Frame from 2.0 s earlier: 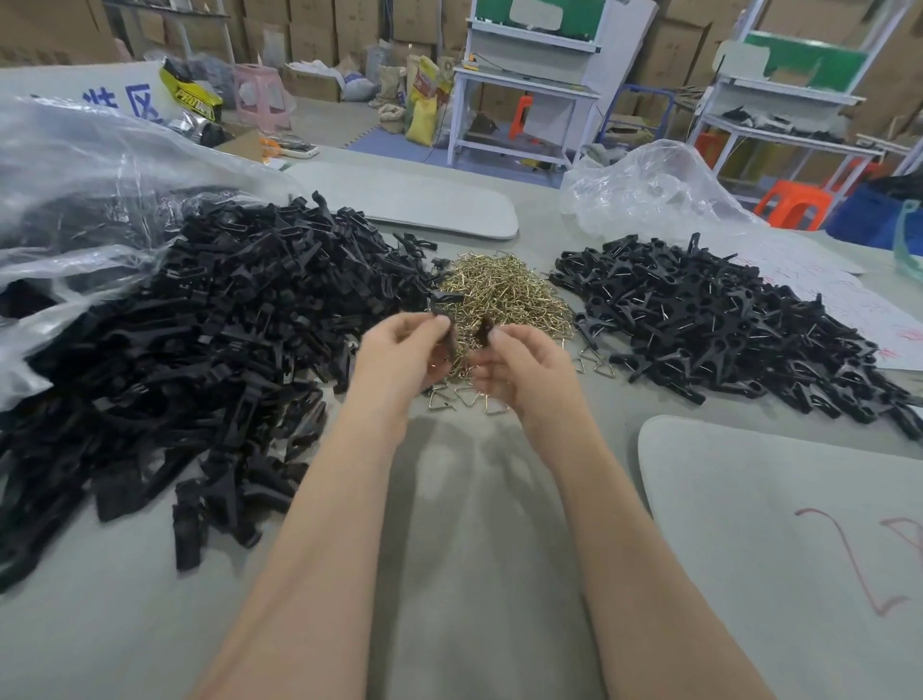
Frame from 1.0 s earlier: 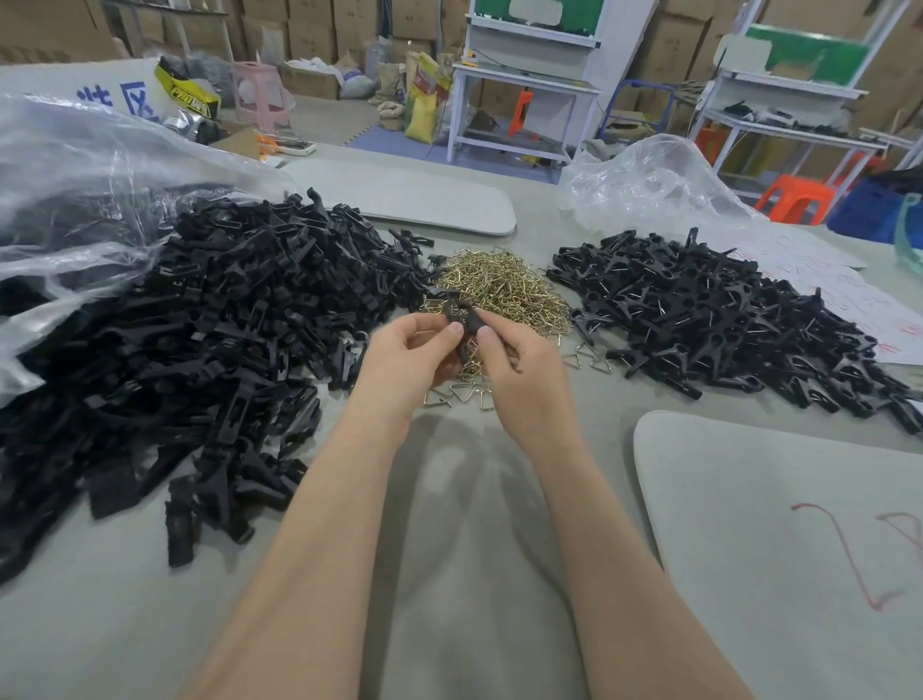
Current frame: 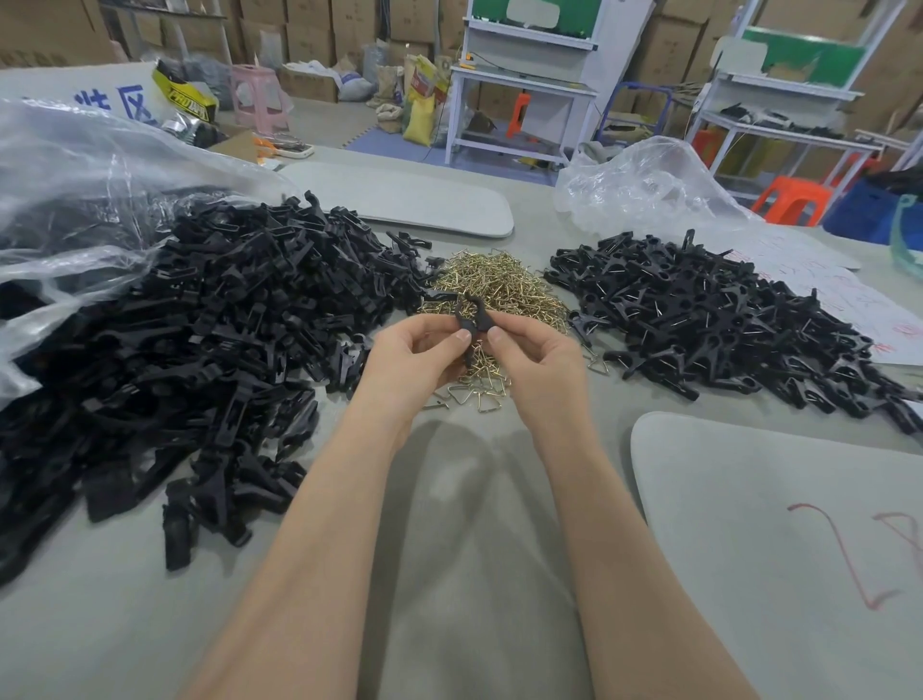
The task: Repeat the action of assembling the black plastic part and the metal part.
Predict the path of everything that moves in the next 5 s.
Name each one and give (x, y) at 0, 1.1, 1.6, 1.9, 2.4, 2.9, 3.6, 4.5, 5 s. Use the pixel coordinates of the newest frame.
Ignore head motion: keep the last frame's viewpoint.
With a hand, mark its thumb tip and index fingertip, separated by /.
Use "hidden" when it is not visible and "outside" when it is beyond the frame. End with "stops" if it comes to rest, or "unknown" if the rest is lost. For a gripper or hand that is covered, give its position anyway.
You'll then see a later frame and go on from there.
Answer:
black plastic clip half: (466, 325) (460, 323) (352, 239) (295, 241) (417, 318) (469, 341) (464, 334) (465, 337) (348, 237)
left hand: (468, 333)/(468, 321) (460, 333)/(461, 329) (360, 247)/(352, 239) (301, 250)/(291, 243) (416, 306)/(413, 305) (470, 348)/(469, 342) (470, 340)/(467, 333) (472, 345)/(472, 340) (352, 240)/(343, 232)
right hand: (488, 333)/(481, 311) (481, 337)/(474, 322) (362, 345)/(344, 348) unknown

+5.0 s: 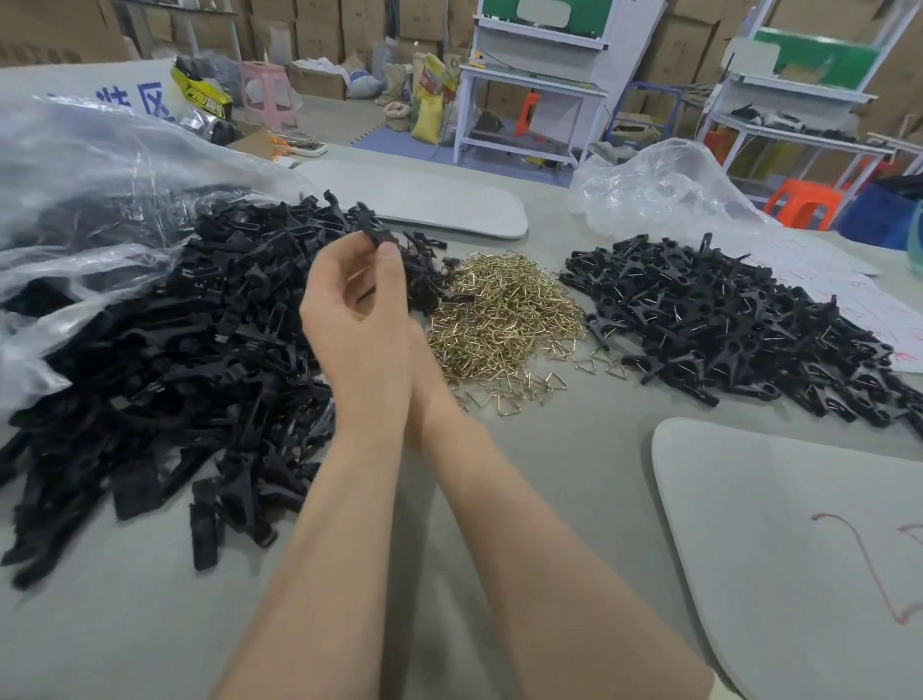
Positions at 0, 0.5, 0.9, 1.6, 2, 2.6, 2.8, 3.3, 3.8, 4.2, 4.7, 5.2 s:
black plastic clip half: (376, 238) (405, 280) (486, 341) (485, 335) (486, 341) (387, 236) (384, 238) (453, 308) (479, 335) (475, 335) (474, 337) hidden
black plastic clip half: hidden hidden hidden hidden hidden hidden hidden (503, 315) (493, 335) (490, 335) (488, 339) (430, 376)
left hand: (381, 241)/(372, 233) (404, 274)/(398, 266) (486, 350)/(492, 339) (490, 347)/(488, 340) (493, 349)/(492, 343) (390, 241)/(384, 233) (389, 243)/(385, 235) (459, 309)/(452, 302) (477, 340)/(478, 331) (477, 345)/(482, 338) (479, 347)/(485, 342) (314, 306)/(315, 285)

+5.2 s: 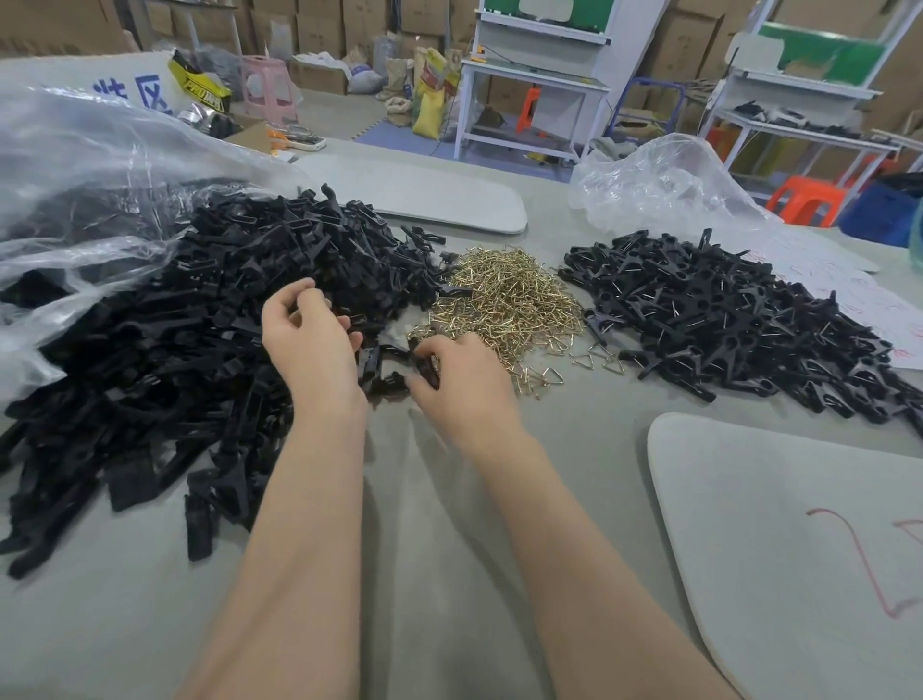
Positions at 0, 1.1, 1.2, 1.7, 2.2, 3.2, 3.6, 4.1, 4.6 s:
black plastic clip half: (427, 369) (510, 351) (520, 351) (521, 322) (490, 328) (497, 327) (513, 344) (430, 298) (442, 309)
black plastic clip half: hidden (463, 313) (472, 326) (476, 325) (475, 323) (487, 330) (499, 341) (425, 292) (436, 303)
left hand: (310, 299)/(311, 278) (455, 329)/(445, 279) (462, 332)/(478, 287) (481, 332)/(476, 326) (480, 334)/(483, 329) (483, 321)/(492, 326) (494, 335)/(496, 331) (426, 297)/(437, 309) (441, 302)/(447, 311)
right hand: (412, 362)/(416, 348) (469, 342)/(471, 342) (479, 339)/(481, 344) (504, 336)/(517, 288) (498, 331)/(486, 305) (506, 329)/(497, 314) (505, 338)/(502, 333) (464, 381)/(480, 382) (474, 388)/(488, 388)

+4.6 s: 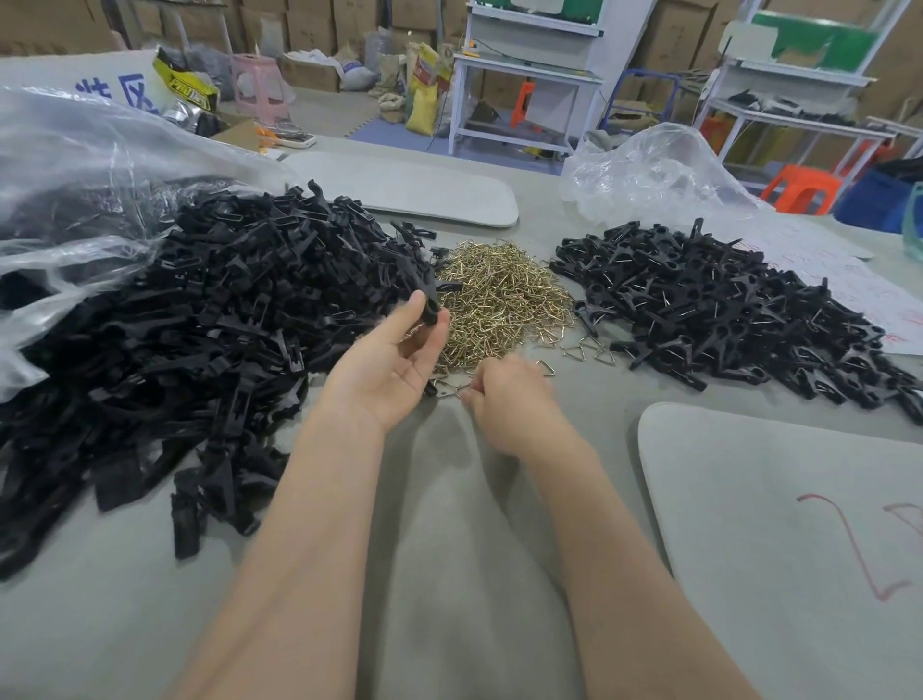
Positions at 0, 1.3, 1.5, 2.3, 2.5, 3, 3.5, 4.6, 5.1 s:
black plastic clip half: (428, 303) (493, 362) (495, 362) (527, 358) (525, 356) (564, 303) hidden hidden hidden
black plastic clip half: (423, 297) (486, 346) (489, 345) (521, 342) (521, 339) (555, 297) hidden hidden hidden
brass wire spring: (469, 387) (505, 346) (506, 346) (525, 350) (524, 348) (560, 300) hidden hidden hidden
black plastic clip half: hidden hidden hidden hidden hidden hidden hidden (391, 289) (446, 306)
black plastic clip half: hidden hidden hidden hidden hidden hidden (410, 373) (497, 336) (493, 316)
left hand: (428, 296)/(434, 305) (479, 370)/(481, 360) (486, 372)/(481, 364) (521, 369)/(529, 339) (524, 366)/(530, 333) (476, 337)/(467, 289) (360, 299)/(370, 285) (394, 299)/(395, 287) (443, 301)/(439, 298)
right hand: (464, 382)/(479, 382) (505, 335)/(505, 354) (508, 337)/(510, 357) (520, 328)/(471, 371) (514, 335)/(472, 374) (546, 294)/(564, 285) (406, 383)/(410, 355) (488, 343)/(484, 340) (478, 323)/(478, 312)

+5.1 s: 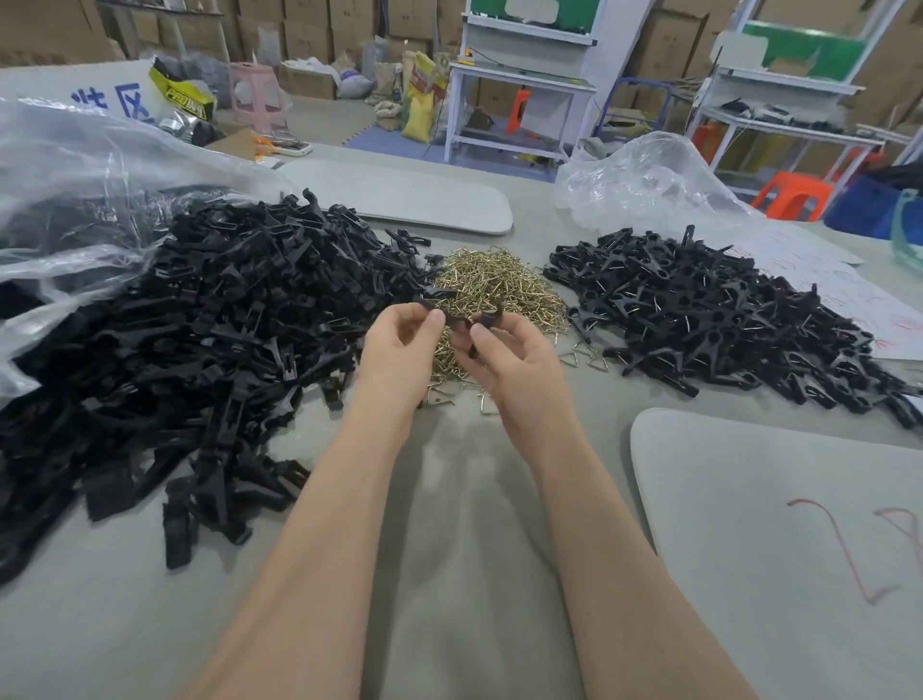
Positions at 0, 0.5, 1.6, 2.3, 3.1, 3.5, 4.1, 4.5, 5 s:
black plastic clip half: (440, 313) (455, 319) (464, 328) (471, 336) (396, 292) (384, 297) (409, 292) (446, 310) (486, 340)
black plastic clip half: (486, 323) (505, 314) (474, 326) (481, 336) (404, 292) (394, 300) (419, 296) (450, 316) (493, 355)
brass wire spring: hidden hidden hidden hidden hidden hidden (444, 389) (502, 332) (509, 324)
left hand: (437, 308)/(432, 305) (452, 334)/(453, 324) (459, 332)/(467, 330) (455, 341)/(476, 349) (395, 303)/(397, 304) (394, 304)/(406, 305) (414, 305)/(421, 311) (461, 334)/(449, 329) (481, 362)/(478, 343)
right hand: (472, 330)/(471, 319) (505, 325)/(496, 307) (484, 334)/(477, 319) (460, 346)/(465, 324) (446, 375)/(450, 366) (437, 382)/(446, 373) (446, 393)/(437, 371) (508, 318)/(510, 310) (516, 317)/(517, 325)

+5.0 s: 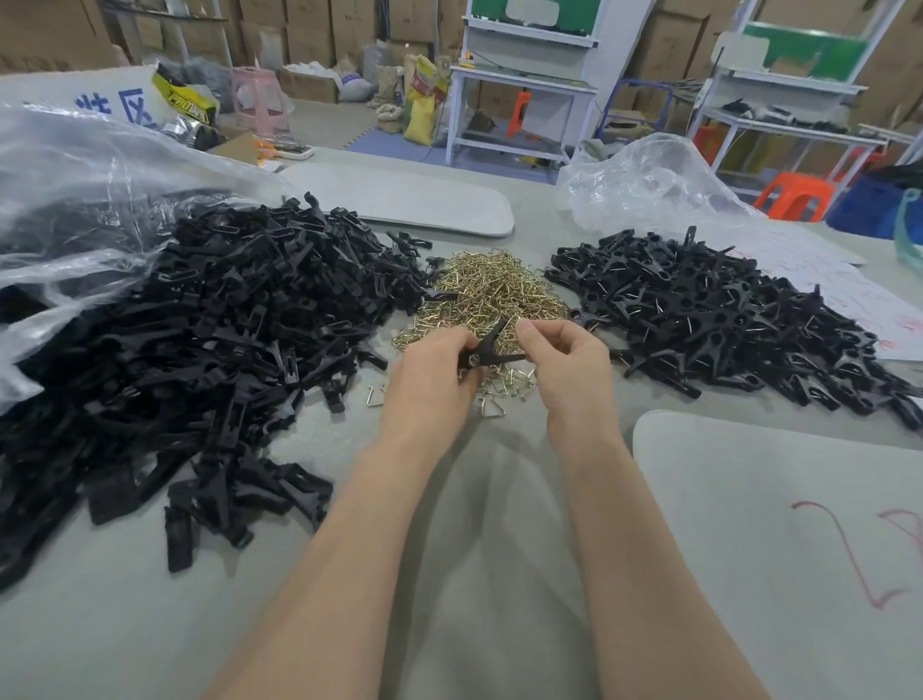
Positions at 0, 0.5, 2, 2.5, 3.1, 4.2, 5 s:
black plastic clip half: (487, 342) (484, 343) (523, 357) (587, 272) hidden hidden hidden
black plastic clip half: (495, 358) (491, 357) (528, 375) (592, 281) hidden hidden hidden
brass wire spring: (511, 326) (503, 340) (526, 366) (590, 277) hidden hidden hidden
black plastic clip half: hidden hidden hidden hidden (364, 322) (443, 354) (472, 332)
black plastic clip half: hidden hidden hidden hidden (412, 374) (486, 322) (485, 327)
left hand: (482, 365)/(479, 345) (476, 366)/(478, 348) (518, 380)/(533, 349) (451, 326)/(439, 286) (348, 328)/(359, 303) (431, 323)/(430, 336) (470, 342)/(473, 330)
right hand: (517, 319)/(518, 327) (502, 333)/(506, 347) (524, 351)/(475, 367) (577, 262)/(596, 257) (413, 374)/(422, 368) (480, 332)/(470, 347) (482, 339)/(460, 357)

